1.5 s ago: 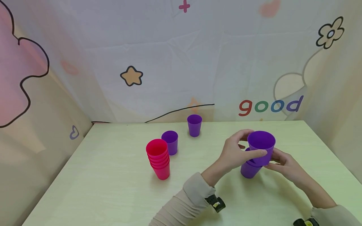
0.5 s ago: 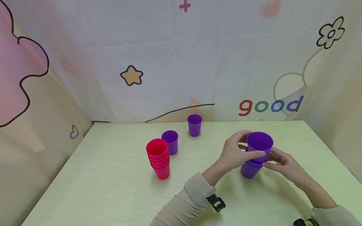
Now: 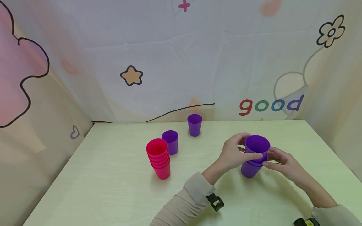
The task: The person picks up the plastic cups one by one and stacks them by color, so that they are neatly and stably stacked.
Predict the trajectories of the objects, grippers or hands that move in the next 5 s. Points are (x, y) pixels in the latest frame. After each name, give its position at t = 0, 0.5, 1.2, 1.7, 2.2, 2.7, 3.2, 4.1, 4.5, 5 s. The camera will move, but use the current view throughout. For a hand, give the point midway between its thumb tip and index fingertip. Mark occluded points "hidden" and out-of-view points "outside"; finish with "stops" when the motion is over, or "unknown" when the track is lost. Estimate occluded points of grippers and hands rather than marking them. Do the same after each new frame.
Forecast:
left hand: (254, 143) (254, 148) (254, 150) (248, 149) (239, 154) (229, 154) (214, 156) (180, 154) (162, 151) (155, 147)

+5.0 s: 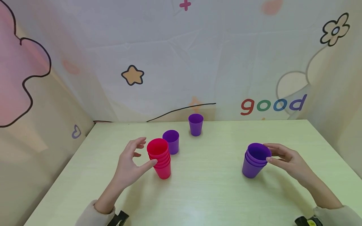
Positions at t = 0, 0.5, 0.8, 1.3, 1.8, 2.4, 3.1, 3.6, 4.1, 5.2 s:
stack of red plastic cups: (160, 159) (160, 159) (160, 159) (159, 159) (151, 157) (139, 154) (136, 153) stops
left hand: (155, 146) (160, 147) (162, 148) (160, 148) (152, 146) (140, 144) (136, 143) (132, 138) (134, 132) (170, 137)

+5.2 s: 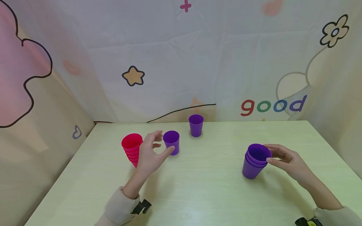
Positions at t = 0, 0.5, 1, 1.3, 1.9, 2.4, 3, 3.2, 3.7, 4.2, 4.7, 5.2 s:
purple plastic cup: (171, 143) (171, 143) (171, 143) (171, 143) (173, 143) (176, 144) (186, 144) (191, 143) (203, 143) (217, 140) (231, 136) (245, 135)
left hand: (170, 137) (173, 137) (173, 135) (173, 135) (174, 136) (178, 136) (187, 135) (192, 135) (203, 134) (216, 132) (229, 128) (242, 127)

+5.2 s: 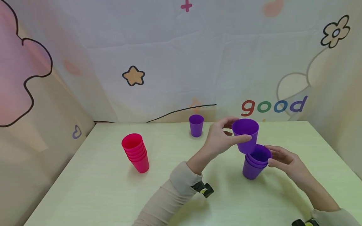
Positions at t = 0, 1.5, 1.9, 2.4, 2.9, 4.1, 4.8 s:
purple plastic cup: (245, 136) (260, 147) (260, 150) stops
left hand: (242, 127) (255, 141) (256, 144) (255, 146) (252, 145) (211, 133) (196, 120)

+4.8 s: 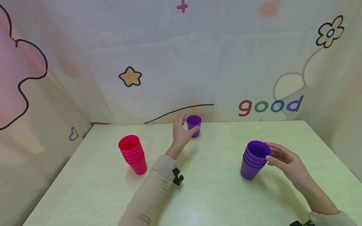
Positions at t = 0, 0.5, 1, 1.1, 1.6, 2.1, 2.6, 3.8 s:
purple plastic cup: (194, 126) (194, 126) (195, 126) (194, 126) (194, 127) (197, 126) (202, 125) (222, 127)
left hand: (194, 120) (194, 119) (195, 120) (195, 121) (195, 121) (199, 121) (202, 119) (221, 120)

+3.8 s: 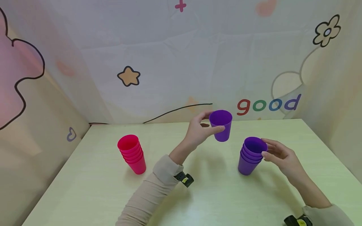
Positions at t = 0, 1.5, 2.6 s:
purple plastic cup: (221, 126) (252, 131) hidden
left hand: (219, 119) (247, 124) unknown

